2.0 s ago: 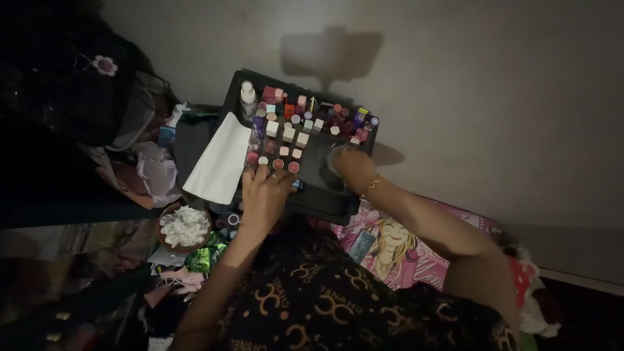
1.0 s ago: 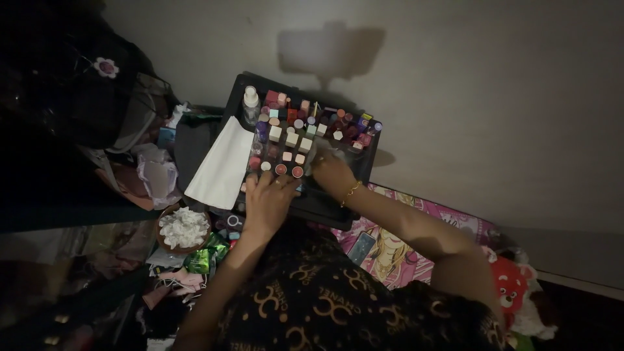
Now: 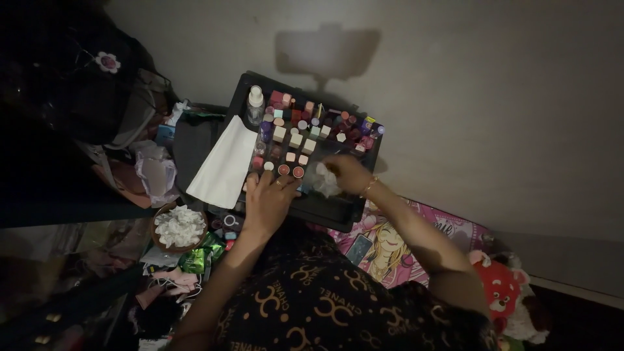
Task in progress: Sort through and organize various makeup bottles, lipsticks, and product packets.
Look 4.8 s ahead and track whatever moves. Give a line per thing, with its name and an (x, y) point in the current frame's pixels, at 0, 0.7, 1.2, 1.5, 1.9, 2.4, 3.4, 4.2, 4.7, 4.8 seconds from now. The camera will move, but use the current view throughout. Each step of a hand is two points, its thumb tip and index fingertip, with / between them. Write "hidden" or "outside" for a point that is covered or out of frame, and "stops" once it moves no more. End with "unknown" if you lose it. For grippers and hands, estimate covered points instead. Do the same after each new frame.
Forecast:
crumpled white tissue: (325, 180) (313, 171) (314, 161) (315, 161) (322, 175) (331, 192) hidden (313, 187) (308, 187) (307, 187)
left hand: (297, 192)/(297, 180) (294, 193)/(295, 180) (292, 193)/(294, 181) (292, 192)/(294, 179) (291, 192)/(292, 177) (287, 191)/(288, 179) stops
right hand: (331, 177)/(322, 168) (312, 177)/(320, 175) (315, 172)/(306, 164) (323, 168)/(321, 164) (336, 171)/(338, 171) (336, 192)/(331, 191) (306, 183)/(298, 182) (315, 188)/(320, 186) (300, 187)/(299, 182) (302, 184)/(301, 181)

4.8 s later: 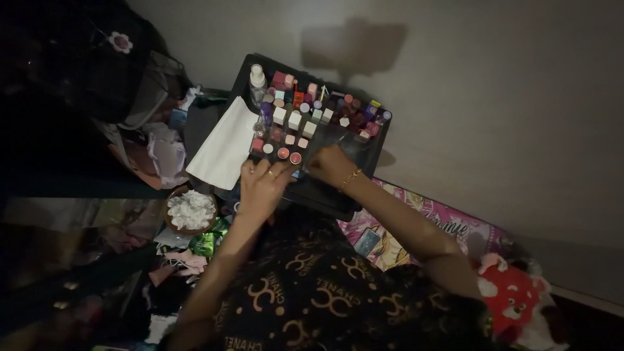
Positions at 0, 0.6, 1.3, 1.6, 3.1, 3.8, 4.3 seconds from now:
crumpled white tissue: (316, 173) (310, 174) (310, 162) (314, 158) hidden hidden (329, 149)
right hand: (311, 170)/(310, 166) (314, 175)/(312, 172) (315, 168)/(317, 167) (328, 161)/(324, 159) (355, 164)/(355, 166) (346, 167)/(347, 169) (335, 166)/(334, 164)

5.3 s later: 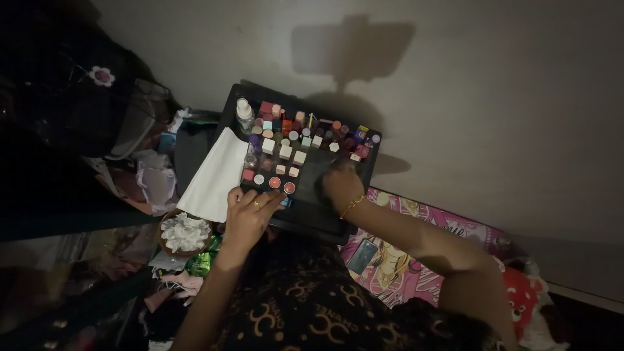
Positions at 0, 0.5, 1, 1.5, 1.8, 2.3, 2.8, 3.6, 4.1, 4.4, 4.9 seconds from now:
crumpled white tissue: (333, 167) (334, 164) (310, 160) (316, 153) (338, 157) (328, 162) hidden hidden (307, 168) (306, 160) (302, 171)
right hand: (331, 184)/(335, 184) (335, 183)/(335, 179) (315, 175)/(314, 172) (324, 167)/(318, 158) (344, 174)/(340, 166) (335, 177)/(336, 177) (340, 172)/(342, 171) (334, 200)/(337, 198) (309, 163)/(306, 159) (311, 157)/(309, 151) (307, 170)/(303, 164)

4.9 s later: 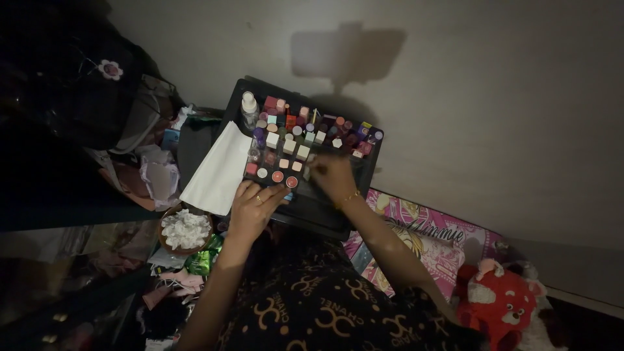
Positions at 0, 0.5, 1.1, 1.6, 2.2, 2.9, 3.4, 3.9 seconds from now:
crumpled white tissue: (308, 171) (304, 193) (318, 195) (352, 173) (342, 162) hidden hidden hidden
right hand: (313, 170)/(310, 165) (306, 191)/(303, 189) (325, 198)/(322, 194) (360, 172)/(355, 169) (349, 175)/(351, 176) (336, 170)/(330, 164) (329, 172)/(321, 165) (331, 172)/(327, 168)

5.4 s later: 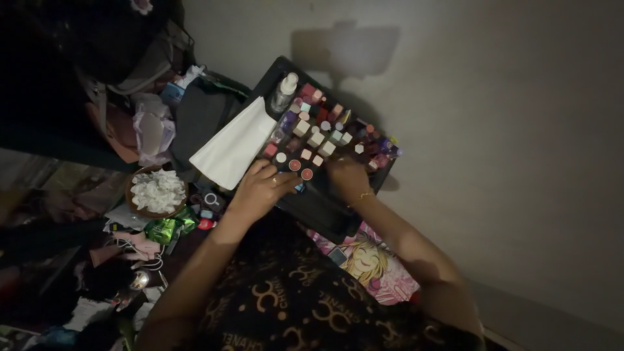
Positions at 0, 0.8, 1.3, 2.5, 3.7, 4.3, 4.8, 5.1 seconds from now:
crumpled white tissue: hidden (345, 170) hidden (309, 186) hidden hidden hidden (315, 206)
left hand: (293, 190)/(300, 178) (290, 191)/(298, 180) (283, 189)/(298, 178) (286, 191)/(296, 179) (284, 195)/(298, 183) (279, 204)/(289, 191) stops
right hand: (335, 168)/(328, 160) (346, 181)/(344, 178) (338, 185)/(336, 183) (315, 194)/(311, 193) (323, 186)/(319, 186) (328, 218)/(327, 211) (324, 224)/(324, 214) (323, 210)/(324, 209)

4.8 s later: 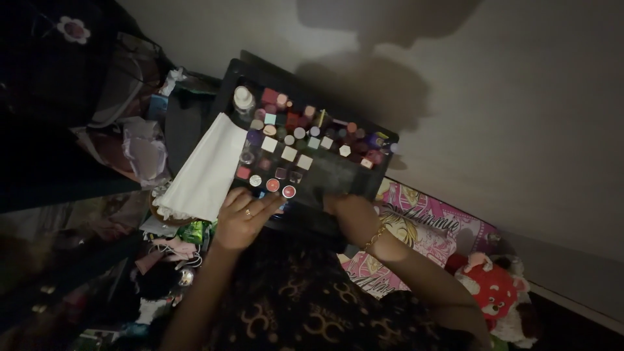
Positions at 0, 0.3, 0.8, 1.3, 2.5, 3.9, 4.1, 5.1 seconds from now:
crumpled white tissue: hidden (316, 200) (303, 194) hidden (338, 171) (279, 162) (243, 171) (113, 167)
left hand: (276, 209)/(284, 195) (274, 210)/(283, 196) (269, 209)/(282, 194) (270, 206)/(286, 193) (268, 211)/(282, 196) (239, 210)/(234, 207) (203, 213)/(193, 216) (59, 238)/(43, 237)
right hand: (329, 216)/(328, 206) (325, 203)/(326, 202) (311, 200)/(317, 198) (310, 199)/(305, 192) (346, 175)/(365, 169) (293, 162)/(285, 144) (257, 170)/(246, 147) (121, 161)/(122, 153)

